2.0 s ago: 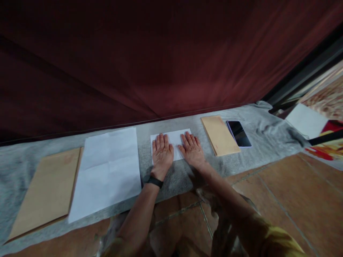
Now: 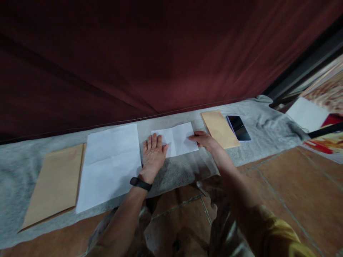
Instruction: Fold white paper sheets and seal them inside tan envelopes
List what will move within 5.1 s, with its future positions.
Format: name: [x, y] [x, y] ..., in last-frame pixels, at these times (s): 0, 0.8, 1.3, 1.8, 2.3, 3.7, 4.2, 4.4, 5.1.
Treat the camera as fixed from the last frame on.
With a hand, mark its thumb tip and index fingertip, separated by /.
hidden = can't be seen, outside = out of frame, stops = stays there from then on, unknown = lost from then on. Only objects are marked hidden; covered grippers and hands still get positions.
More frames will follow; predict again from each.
folded white paper sheet: [175, 140] [182, 140] [181, 150] [182, 154] stops
left hand: [166, 145]/[160, 136] [174, 147]/[172, 143] [174, 163]/[168, 151] [176, 168]/[164, 152] [175, 155]/[175, 145] [180, 154]/[176, 142] [177, 155]/[171, 142] [174, 156]/[168, 144] [191, 185]/[192, 168]
right hand: [188, 137]/[190, 136] [185, 155]/[185, 153] [192, 150]/[185, 152] [180, 158]/[176, 147] [181, 155]/[176, 144] [183, 145]/[182, 136] [183, 152]/[184, 139] [187, 151]/[188, 139] unknown

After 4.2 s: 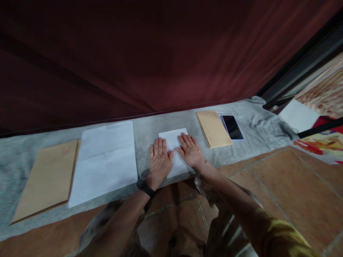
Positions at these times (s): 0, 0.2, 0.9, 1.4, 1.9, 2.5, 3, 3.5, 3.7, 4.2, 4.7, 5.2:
left hand: [171, 152]/[165, 140] [168, 154]/[163, 141] [183, 181]/[186, 165] [173, 186]/[175, 168] [177, 190]/[178, 170] [180, 162]/[177, 147] [179, 160]/[175, 144] [170, 153]/[166, 142] [170, 149]/[168, 139] [170, 148]/[167, 136] [171, 152]/[169, 139] [181, 176]/[178, 156]

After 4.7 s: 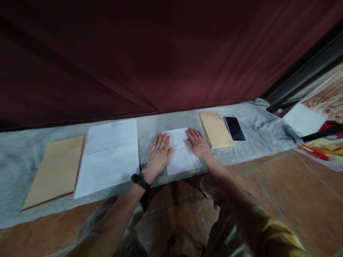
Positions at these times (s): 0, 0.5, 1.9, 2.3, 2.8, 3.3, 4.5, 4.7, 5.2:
left hand: [173, 150]/[171, 138] [182, 174]/[179, 154] [171, 163]/[175, 161] [170, 160]/[171, 161] [170, 162]/[170, 166] [168, 154]/[167, 159] [165, 150]/[164, 152] stops
right hand: [186, 141]/[186, 131] [184, 154]/[182, 143] [197, 156]/[190, 153] [195, 155]/[192, 156] [195, 152]/[194, 155] [193, 148]/[193, 152] [190, 142]/[192, 142] stops

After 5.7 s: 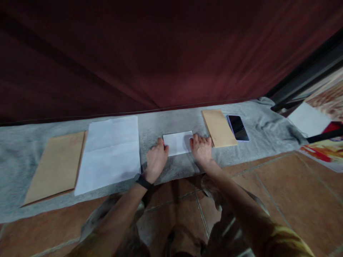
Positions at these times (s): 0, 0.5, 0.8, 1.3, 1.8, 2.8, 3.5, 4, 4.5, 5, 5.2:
folded white paper sheet: [178, 143] [178, 143] [178, 143] [178, 143] [178, 143] [180, 143] [191, 134] [177, 145] stops
left hand: [165, 146]/[162, 144] [186, 163]/[185, 148] [186, 162]/[185, 148] [176, 154]/[174, 142] [174, 152]/[168, 139] [171, 151]/[167, 139] [172, 141]/[176, 139] [163, 141]/[165, 131] [162, 141]/[163, 131] [165, 140]/[166, 130] [165, 140]/[166, 130]
right hand: [192, 140]/[194, 140] [192, 141]/[193, 140] [188, 139]/[188, 136] [175, 147]/[175, 136] [181, 145]/[183, 134] [193, 142]/[194, 142] [184, 147]/[180, 145] [177, 149]/[173, 140] [180, 147]/[180, 136] [177, 149]/[176, 139] [178, 149]/[178, 139]

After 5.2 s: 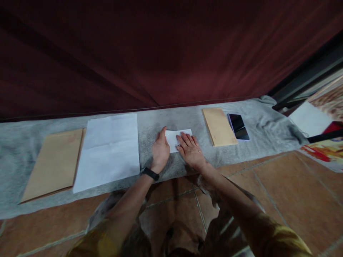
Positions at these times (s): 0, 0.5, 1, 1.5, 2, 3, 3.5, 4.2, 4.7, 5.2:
left hand: [164, 139]/[165, 128] [188, 157]/[181, 140] [180, 161]/[171, 143] [177, 161]/[168, 143] [176, 160]/[167, 144] [185, 150]/[180, 135] [184, 150]/[179, 136] [182, 152]/[175, 138] [172, 152]/[166, 139] [161, 141]/[160, 136]
right hand: [178, 148]/[177, 137] [180, 149]/[178, 138] [185, 146]/[185, 135] [194, 144]/[194, 134] [179, 145]/[178, 135] [183, 143]/[185, 132] [187, 143]/[190, 131] [188, 143]/[191, 131] [192, 143]/[192, 131] [175, 155]/[176, 142]

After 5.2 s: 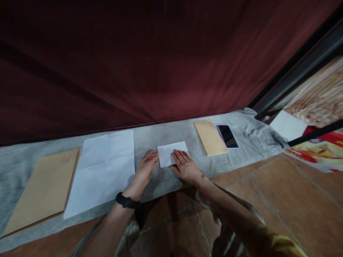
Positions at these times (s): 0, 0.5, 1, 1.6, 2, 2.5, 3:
left hand: [157, 155]/[156, 151] [164, 157]/[162, 155] [156, 156]/[155, 155] [168, 157]/[166, 155] [164, 160]/[160, 158] [163, 157]/[161, 154] [170, 160]/[165, 157]
right hand: [172, 168]/[172, 155] [171, 167]/[171, 157] [175, 166]/[170, 161] [183, 152]/[184, 150] [185, 152]/[189, 152] [185, 154]/[187, 153] [187, 152]/[190, 152]

